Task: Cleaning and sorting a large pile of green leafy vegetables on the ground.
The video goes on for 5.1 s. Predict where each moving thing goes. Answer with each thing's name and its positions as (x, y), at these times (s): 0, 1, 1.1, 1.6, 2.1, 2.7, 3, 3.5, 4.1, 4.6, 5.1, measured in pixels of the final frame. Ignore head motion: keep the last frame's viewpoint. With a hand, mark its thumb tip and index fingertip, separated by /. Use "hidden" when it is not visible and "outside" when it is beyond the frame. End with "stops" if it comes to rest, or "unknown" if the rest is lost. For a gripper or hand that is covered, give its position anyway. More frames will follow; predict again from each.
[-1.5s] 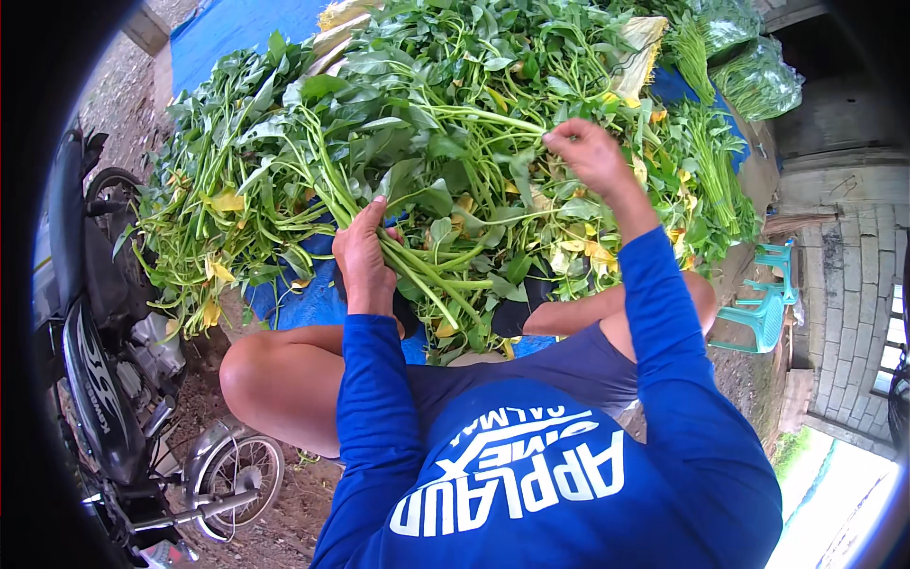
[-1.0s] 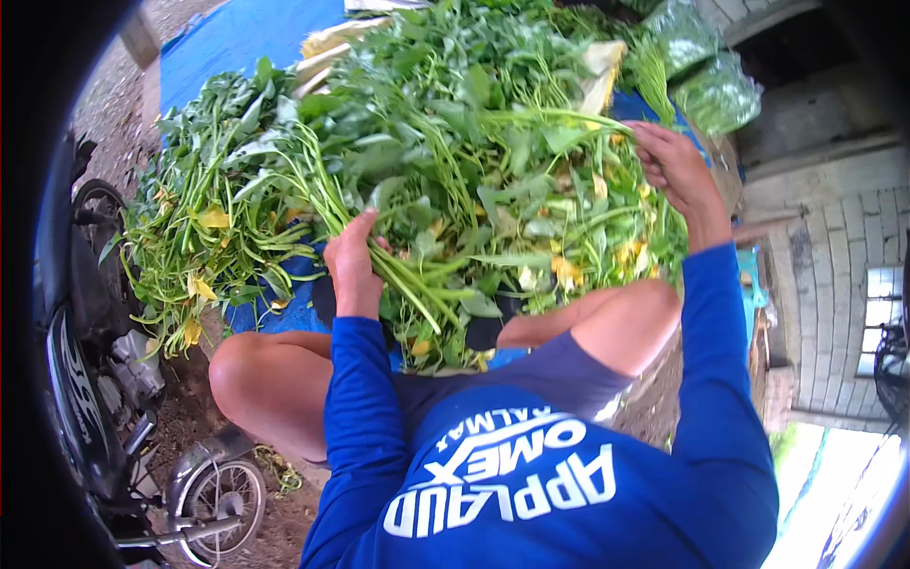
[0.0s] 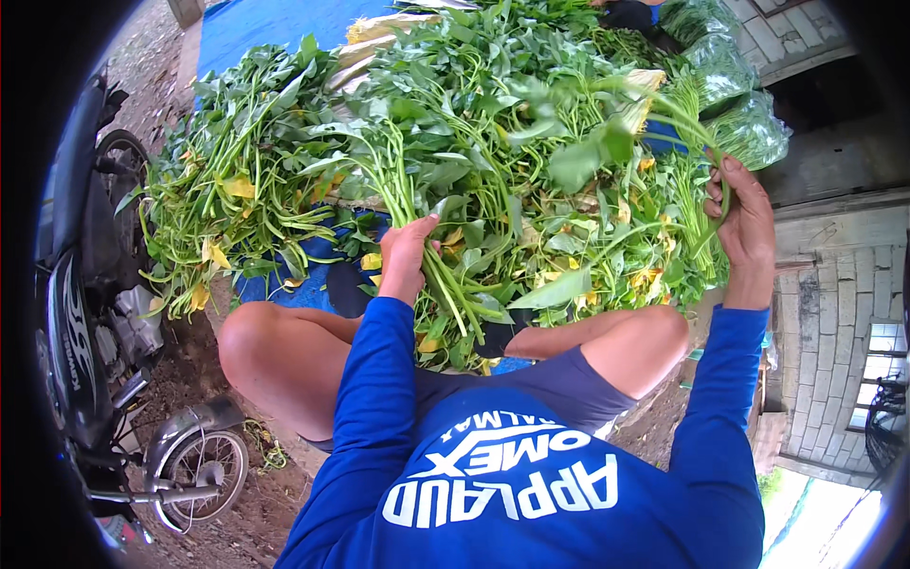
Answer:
bunch of water spinach: (404, 213) (420, 237) (424, 244) (410, 204) (406, 200) (393, 193) (379, 192) (377, 203) (416, 198) (405, 198) (421, 200)
leafy water spinach stalk: (682, 117) (433, 231) (436, 241) hidden hidden hidden hidden hidden hidden hidden hidden
left hand: (432, 211)/(432, 218) (436, 232)/(439, 246) (443, 237)/(444, 247) (428, 207)/(423, 213) (420, 197)/(418, 205) (405, 193)/(403, 200) (399, 187)/(398, 194) (392, 190)/(393, 196) (426, 201)/(426, 209) (413, 194)/(410, 200) (426, 204)/(436, 209)
right hand: (720, 161)/(703, 149) (458, 291)/(457, 280) (456, 293)/(455, 281) (490, 296)/(489, 285) (482, 294)/(483, 276) (470, 295)/(477, 298) (498, 260)/(508, 258) (549, 251)/(544, 256) (489, 281)/(477, 270) (507, 321)/(514, 320) (577, 244)/(579, 246)

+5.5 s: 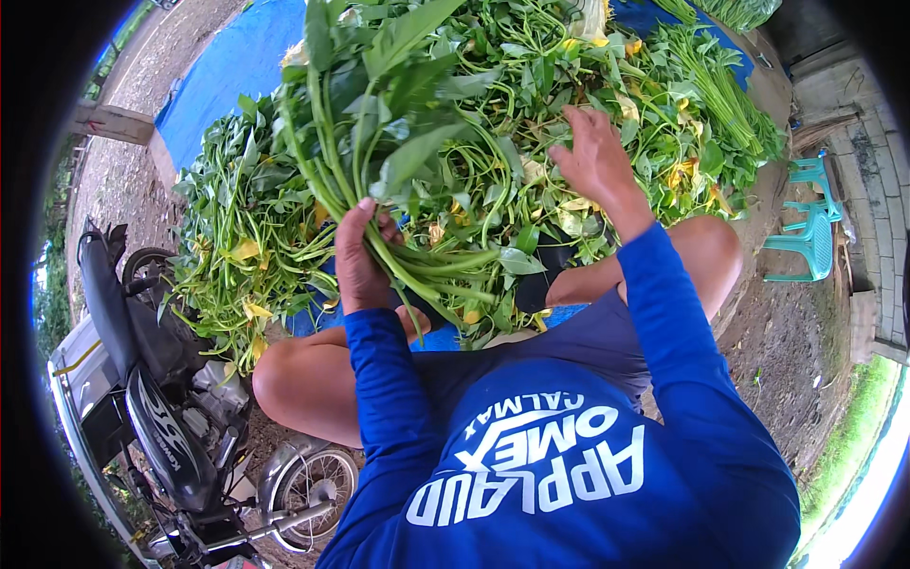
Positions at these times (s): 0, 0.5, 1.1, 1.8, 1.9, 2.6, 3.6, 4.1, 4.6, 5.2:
bunch of water spinach: (355, 202) (328, 223) (328, 224) (374, 196) (394, 196) (432, 218) (412, 210) (436, 200) (430, 193) (438, 187)
leafy water spinach stalk: (509, 159) (490, 149) (469, 119) (498, 45) (480, 43) (435, 193) hidden hidden hidden hidden
left hand: (361, 203)/(371, 205) (337, 214)/(345, 222) (349, 214)/(354, 221) (403, 198)/(404, 199) (422, 195)/(423, 195) (450, 219)/(458, 227) (444, 230)/(438, 227) (462, 235)/(457, 229) (445, 234)/(432, 229) (453, 236)/(435, 231)
right hand: (549, 135)/(557, 122) (505, 172)/(507, 162) (493, 139)/(494, 126) (545, 92)/(544, 80) (522, 99)/(522, 82) (458, 241)/(457, 230) (421, 128)/(432, 142) (430, 122)/(422, 125) (466, 62)/(473, 61) (422, 137)/(410, 141)

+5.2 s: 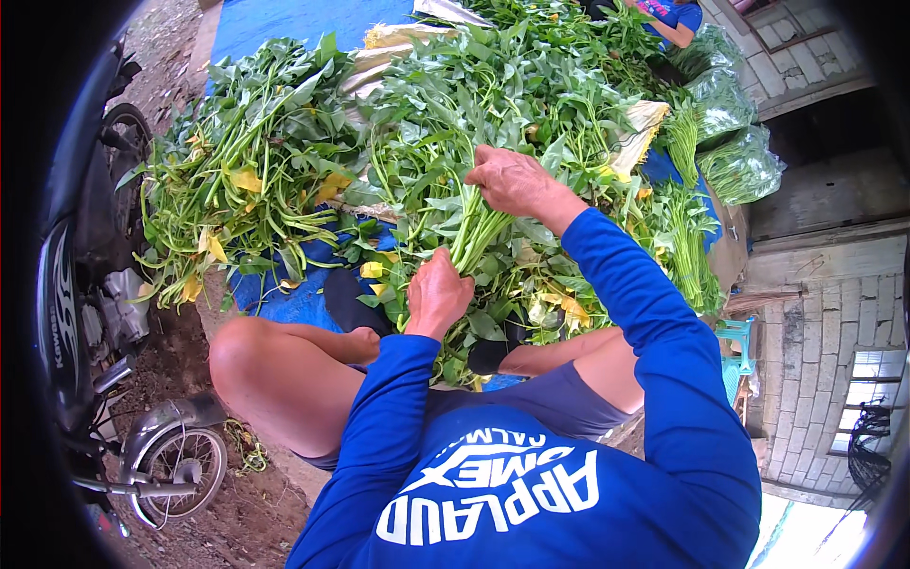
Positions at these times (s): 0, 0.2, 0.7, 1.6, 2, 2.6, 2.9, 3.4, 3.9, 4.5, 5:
bunch of water spinach: (473, 232) (474, 233) (475, 236) (408, 217) (412, 219) (366, 205) (361, 209) (370, 215) (401, 220) (427, 251) (428, 238)
leafy water spinach stalk: hidden hidden hidden hidden hidden hidden (485, 213) (498, 177) (617, 151) (457, 266) (461, 270)
left hand: (462, 278)/(446, 267) (463, 278)/(446, 267) (465, 281)/(449, 270) (436, 227)/(433, 234) (430, 222)/(428, 230) (382, 204)/(379, 215) (375, 203)/(375, 217) (386, 217)/(385, 227) (426, 230)/(423, 239) (445, 238)/(447, 254) (453, 245)/(453, 250)
right hand: (487, 185)/(472, 180) (485, 188)/(475, 187) (491, 202)/(493, 194) (537, 282)/(529, 277) (479, 324)/(475, 310) (476, 378)/(474, 376) (500, 255)/(495, 248) (510, 216)/(511, 214) (625, 218)/(624, 201) (495, 308)/(492, 301) (505, 301)/(500, 308)

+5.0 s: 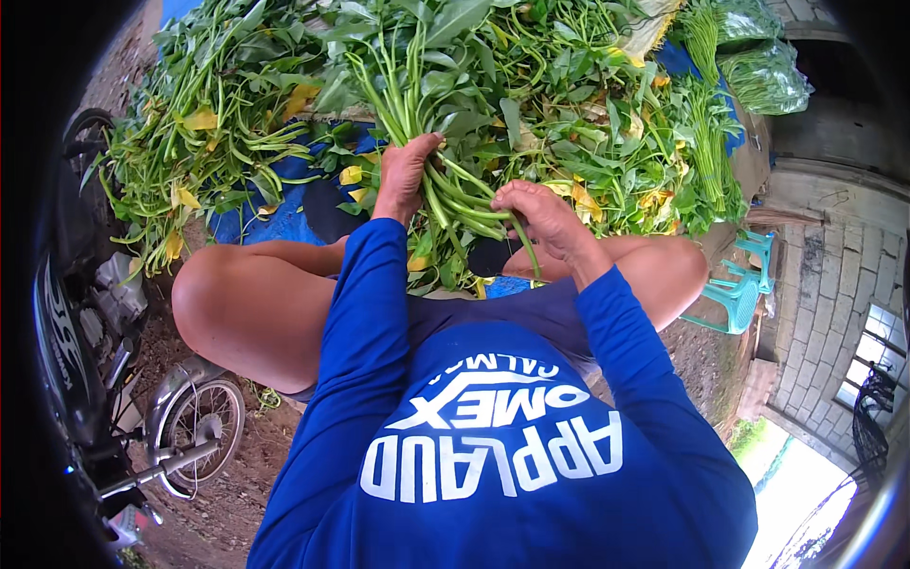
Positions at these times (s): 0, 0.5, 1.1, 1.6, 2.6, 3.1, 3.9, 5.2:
bunch of water spinach: (407, 131) (392, 120) (314, 126) (322, 116) (352, 111) (415, 136) (383, 124) (343, 112)
leafy water spinach stalk: hidden hidden (466, 86) (453, 65) outside (440, 112) hidden hidden
left hand: (437, 135)/(438, 141) (422, 114)/(419, 120) (344, 114)/(344, 122) (353, 117)/(346, 122) (383, 122)/(371, 123) (428, 135)/(438, 141) (408, 155)/(402, 166) (374, 112)/(375, 126)
right hand: (501, 194)/(496, 202) (517, 190)/(510, 195) (485, 139)/(483, 136) (462, 95)/(463, 96) (520, 76)/(528, 51) (440, 157)/(444, 139) (404, 60)/(401, 70) (596, 25)/(585, 24)

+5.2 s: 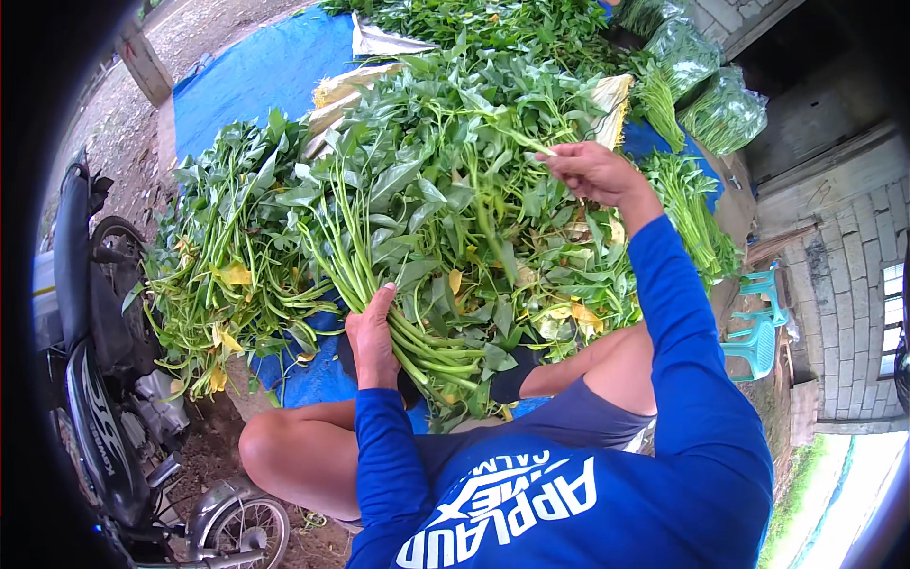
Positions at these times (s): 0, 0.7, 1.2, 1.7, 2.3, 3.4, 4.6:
bunch of water spinach: (363, 284) (378, 278) (386, 285) (393, 284) (423, 299) (426, 294) (430, 291)
leafy water spinach stalk: (509, 135) (579, 178) (571, 232) (555, 210) (436, 293) hidden hidden
left hand: (388, 283)/(391, 294) (405, 283)/(405, 288) (410, 286)/(412, 290) (422, 287)/(421, 290) (445, 299)/(447, 302) (454, 312)/(448, 307) (458, 302)/(448, 300)
right hand: (553, 161)/(544, 160) (636, 278)/(627, 267) (602, 279)/(595, 271) (561, 266)/(564, 257) (472, 338)/(465, 319) (471, 241)/(475, 241) (520, 199)/(524, 191)

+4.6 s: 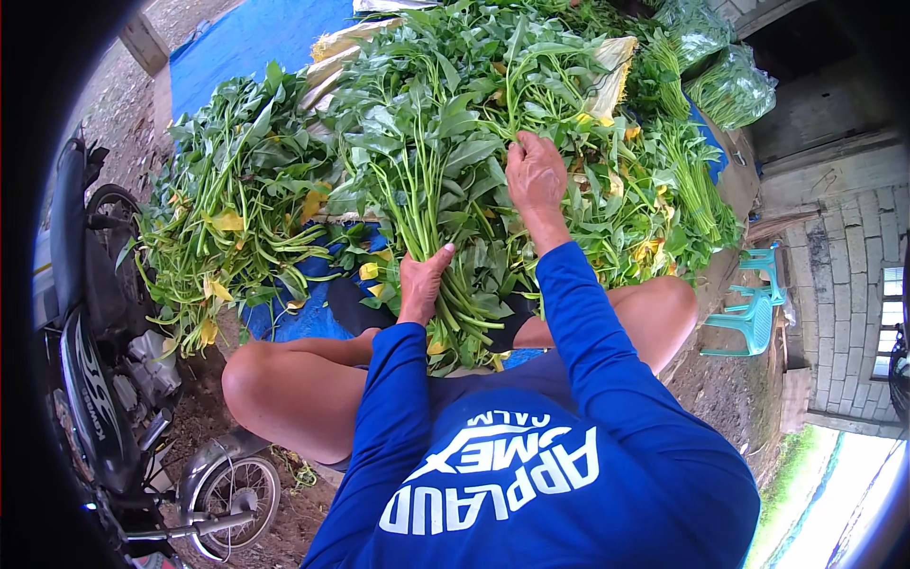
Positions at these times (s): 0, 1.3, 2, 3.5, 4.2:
bunch of water spinach: (422, 235) (413, 244) (385, 224) (321, 226) (350, 208)
leafy water spinach stalk: (512, 102) (453, 280) (453, 268) hidden hidden
left hand: (450, 245)/(440, 245) (439, 250)/(440, 253) (414, 222)/(413, 224) (343, 214)/(343, 220) (381, 205)/(381, 213)
right hand: (516, 143)/(521, 135) (458, 222)/(465, 220) (505, 288)/(499, 294) (600, 209)/(602, 204) (468, 200)/(469, 198)

